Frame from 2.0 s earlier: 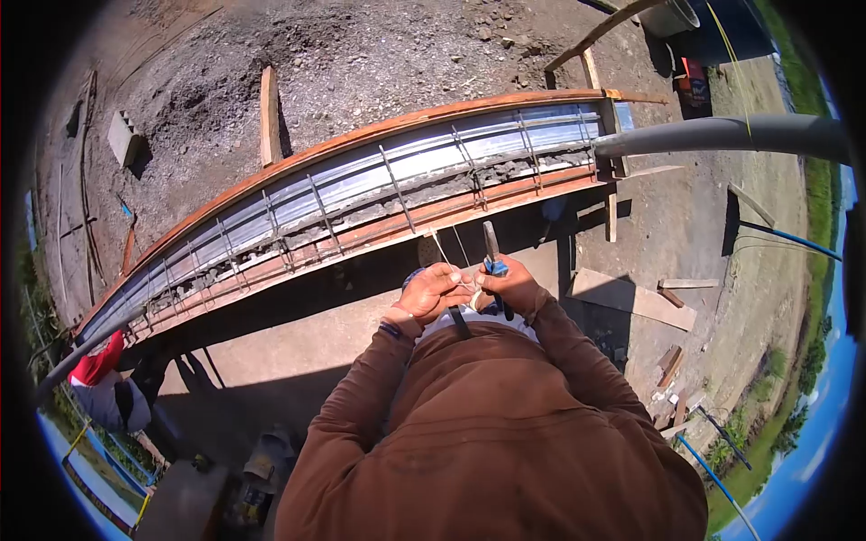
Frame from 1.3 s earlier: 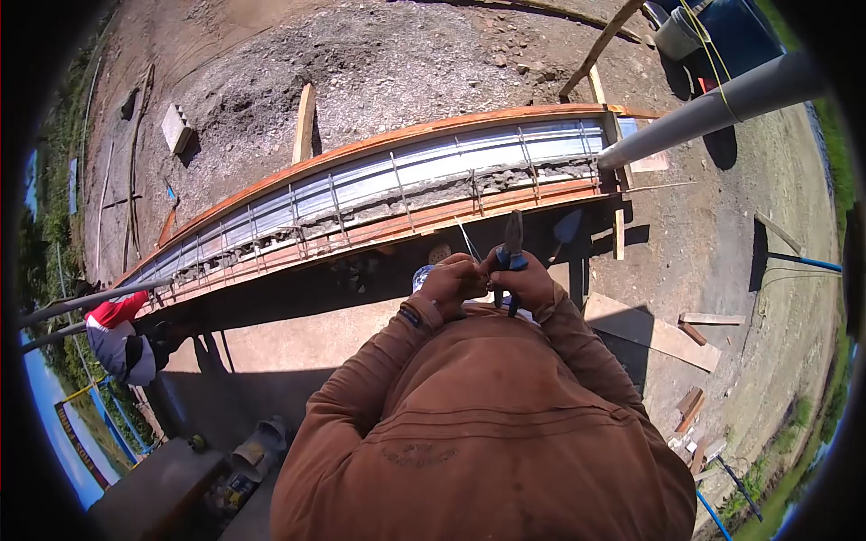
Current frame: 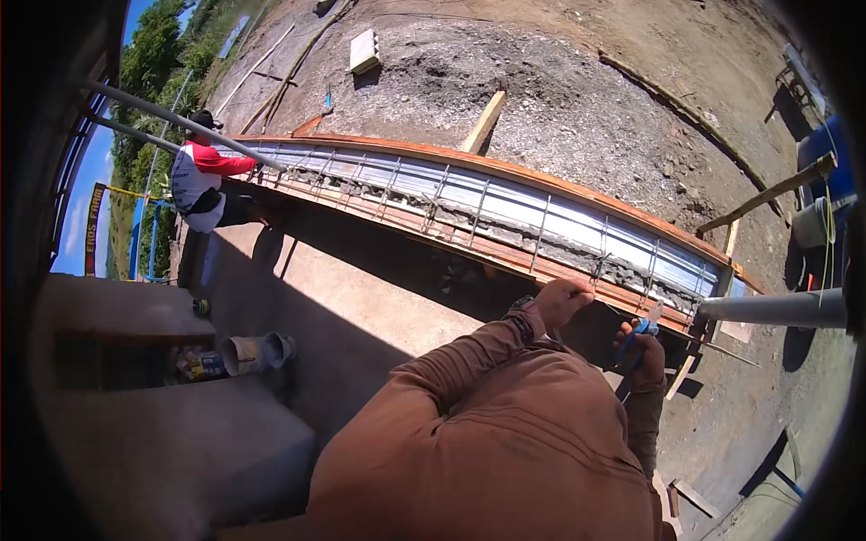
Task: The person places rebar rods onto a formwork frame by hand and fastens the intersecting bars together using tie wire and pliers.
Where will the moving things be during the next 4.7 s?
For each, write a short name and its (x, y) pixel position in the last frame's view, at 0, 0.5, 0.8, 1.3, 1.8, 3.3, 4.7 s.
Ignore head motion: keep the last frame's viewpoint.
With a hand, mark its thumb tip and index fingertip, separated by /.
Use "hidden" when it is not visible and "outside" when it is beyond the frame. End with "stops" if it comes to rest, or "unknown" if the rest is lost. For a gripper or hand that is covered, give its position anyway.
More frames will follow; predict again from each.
blue-handled pliers: (641, 331) (604, 320) (612, 329) (604, 314) (606, 332) (615, 337) (662, 315)
piece of tie wire: (605, 303) (607, 270) (614, 268) (618, 286) (611, 319) hidden (657, 305)
left hand: (589, 298)/(592, 294) (585, 262)/(590, 262) (593, 250)/(588, 256) (617, 303)/(623, 279) (613, 342)/(622, 329) (565, 269)/(561, 269) (650, 304)/(650, 308)
right hand: (639, 331)/(634, 318) (607, 354)/(603, 328) (616, 363)/(612, 342) (604, 350)/(595, 327) (606, 363)/(599, 346) (611, 336)/(608, 338) (659, 313)/(658, 313)

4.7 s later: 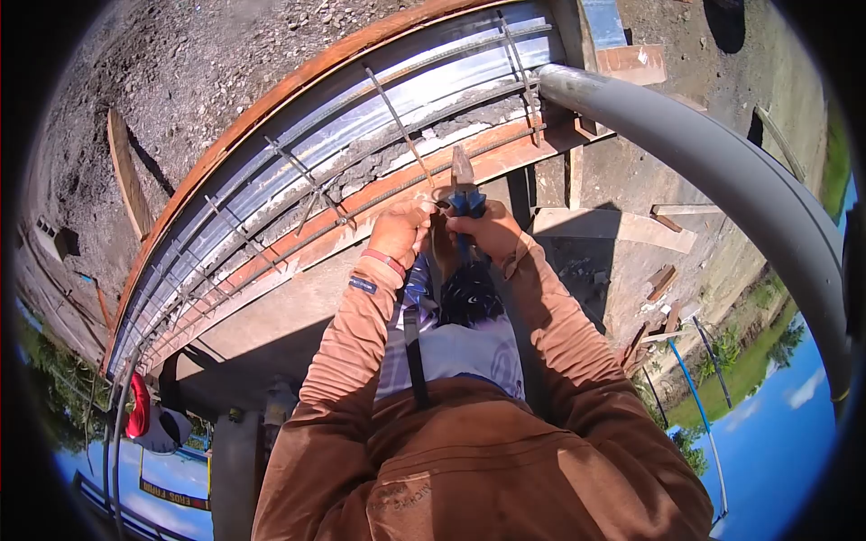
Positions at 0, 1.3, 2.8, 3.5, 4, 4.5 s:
blue-handled pliers: (464, 196) (437, 153) (423, 158) (457, 105) stops
piece of tie wire: (440, 197) (400, 135) (403, 144) (408, 138) (405, 144) (410, 147)
left hand: (427, 205)/(433, 213) (394, 133)/(390, 125) (393, 163)/(390, 129) (398, 154)/(385, 129) (389, 137)/(384, 133) (388, 143)/(393, 146)
right hand: (451, 220)/(450, 213) (429, 140)/(422, 144) (403, 157)/(402, 158) (462, 113)/(480, 96) (413, 162)/(414, 164) (428, 157)/(430, 155)

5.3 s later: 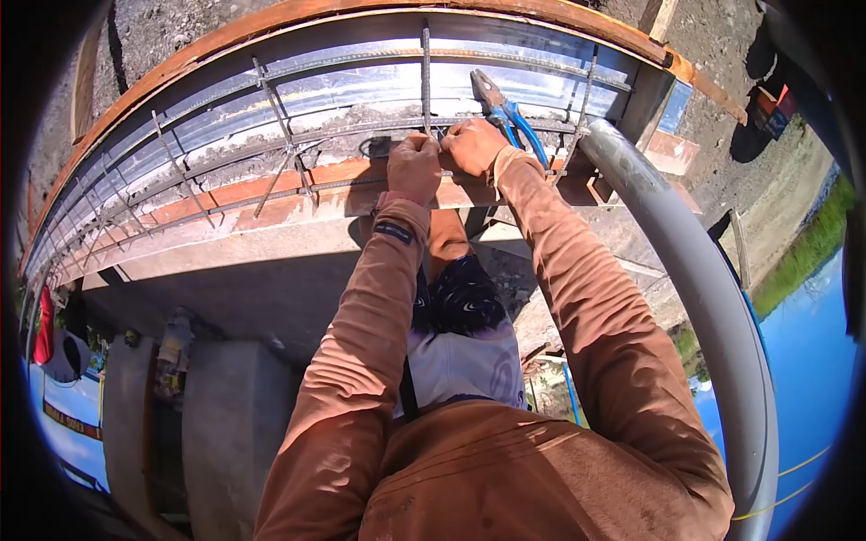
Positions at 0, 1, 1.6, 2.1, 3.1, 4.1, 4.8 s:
blue-handled pliers: (502, 111) (506, 115) (473, 181) (454, 161) (460, 147) (448, 175) (447, 145)
left hand: (432, 139)/(435, 144) (448, 138)/(455, 142) (446, 148)/(452, 144) (444, 146)/(452, 142) (395, 130)/(397, 126) (426, 90)/(426, 103) (426, 90)/(422, 101)
right hand: (447, 152)/(449, 148) (507, 154)/(538, 123) (499, 224)/(490, 225) (485, 199)/(463, 208) (472, 179)/(471, 165) (471, 215)/(456, 201) (464, 164)/(483, 153)

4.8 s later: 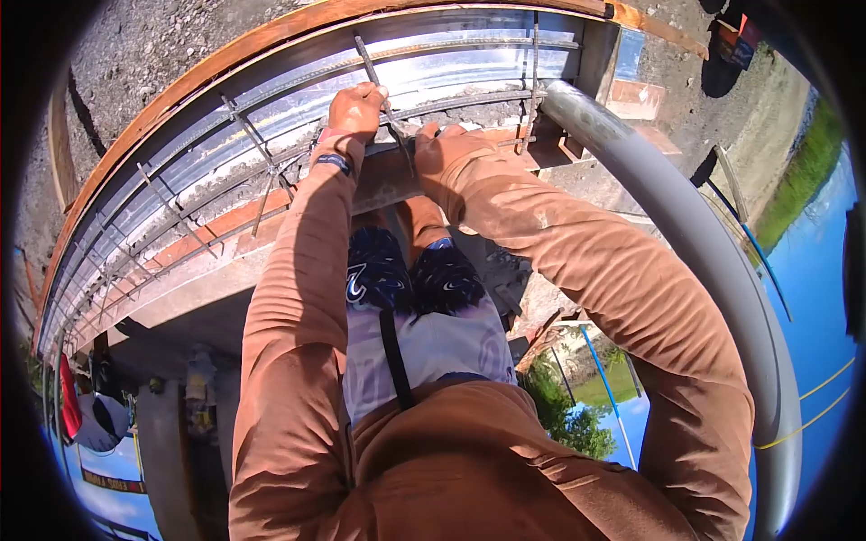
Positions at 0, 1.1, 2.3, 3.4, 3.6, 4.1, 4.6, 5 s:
blue-handled pliers: (414, 135) (438, 176) (410, 151) (413, 152) (413, 152) (432, 155) (454, 213) (464, 233)
left hand: (384, 90)/(382, 100) (408, 110)/(386, 101) (392, 93)/(377, 100) (394, 91)/(378, 98) (390, 93)/(376, 98) (389, 118)/(378, 108) (395, 135)/(380, 110) (402, 118)/(384, 108)
right hand: (431, 150)/(448, 135) (453, 208)/(434, 189) (433, 173)/(409, 162) (428, 183)/(406, 176) (421, 174)/(414, 172) (461, 174)/(458, 144) (472, 240)/(465, 209) (476, 255)/(469, 218)

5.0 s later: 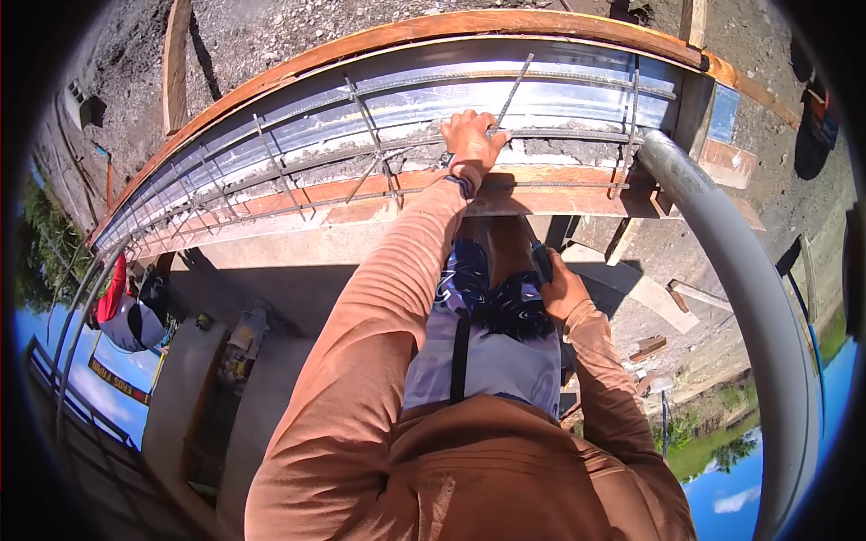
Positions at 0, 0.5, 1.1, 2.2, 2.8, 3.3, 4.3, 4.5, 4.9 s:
blue-handled pliers: (543, 260) (542, 262) (546, 215) (518, 227) (533, 231) (520, 231) (569, 162) (594, 140) (565, 123)
piece of tie wire: hidden hidden hidden hidden (394, 238) (496, 235) (519, 165) (462, 93) (524, 110)
left hand: (507, 137)/(492, 125) (484, 174)/(478, 175) (491, 163)/(489, 171) (337, 170)/(331, 161) (400, 240)/(404, 239) (484, 237)/(487, 236) (505, 158)/(503, 154) (462, 89)/(459, 87) (505, 107)/(500, 116)
right hand: (549, 284)/(551, 247) (551, 289)/(556, 256) (554, 249)/(561, 215) (512, 256)/(514, 248) (524, 257)/(520, 242) (517, 257)/(526, 233) (540, 184)/(547, 174) (562, 142)/(575, 138) (534, 121)/(546, 121)

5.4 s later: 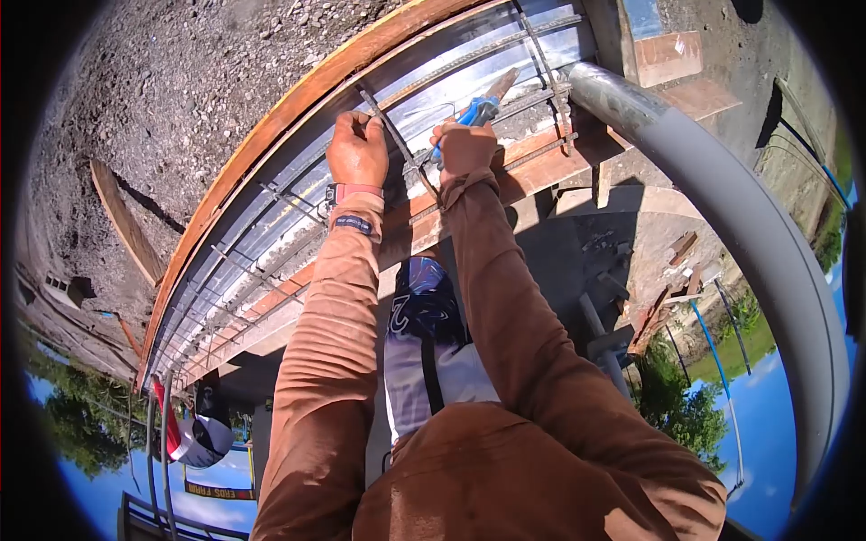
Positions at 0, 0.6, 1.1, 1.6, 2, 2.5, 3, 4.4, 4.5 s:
blue-handled pliers: (480, 110) (427, 108) (432, 117) (378, 104) (384, 99) (391, 91) (427, 149) (424, 181) (414, 188)
piece of tie wire: (410, 124) (369, 117) (359, 123) (356, 124) (371, 117) (383, 115) (385, 96) (375, 117) (374, 118)
left hand: (376, 119)/(365, 120) (356, 113)/(355, 109) (348, 122)/(347, 119) (347, 132)/(349, 122) (385, 135)/(356, 113) (379, 124)/(369, 126) (366, 114)/(357, 111) (367, 121)/(361, 119) (367, 122)/(363, 119)
right hand: (445, 124)/(458, 114) (392, 120)/(391, 122) (423, 146)/(432, 132) (384, 139)/(386, 114) (386, 137)/(386, 116) (409, 114)/(405, 98) (435, 182)/(430, 176) (444, 210)/(438, 206) (426, 217)/(419, 212)

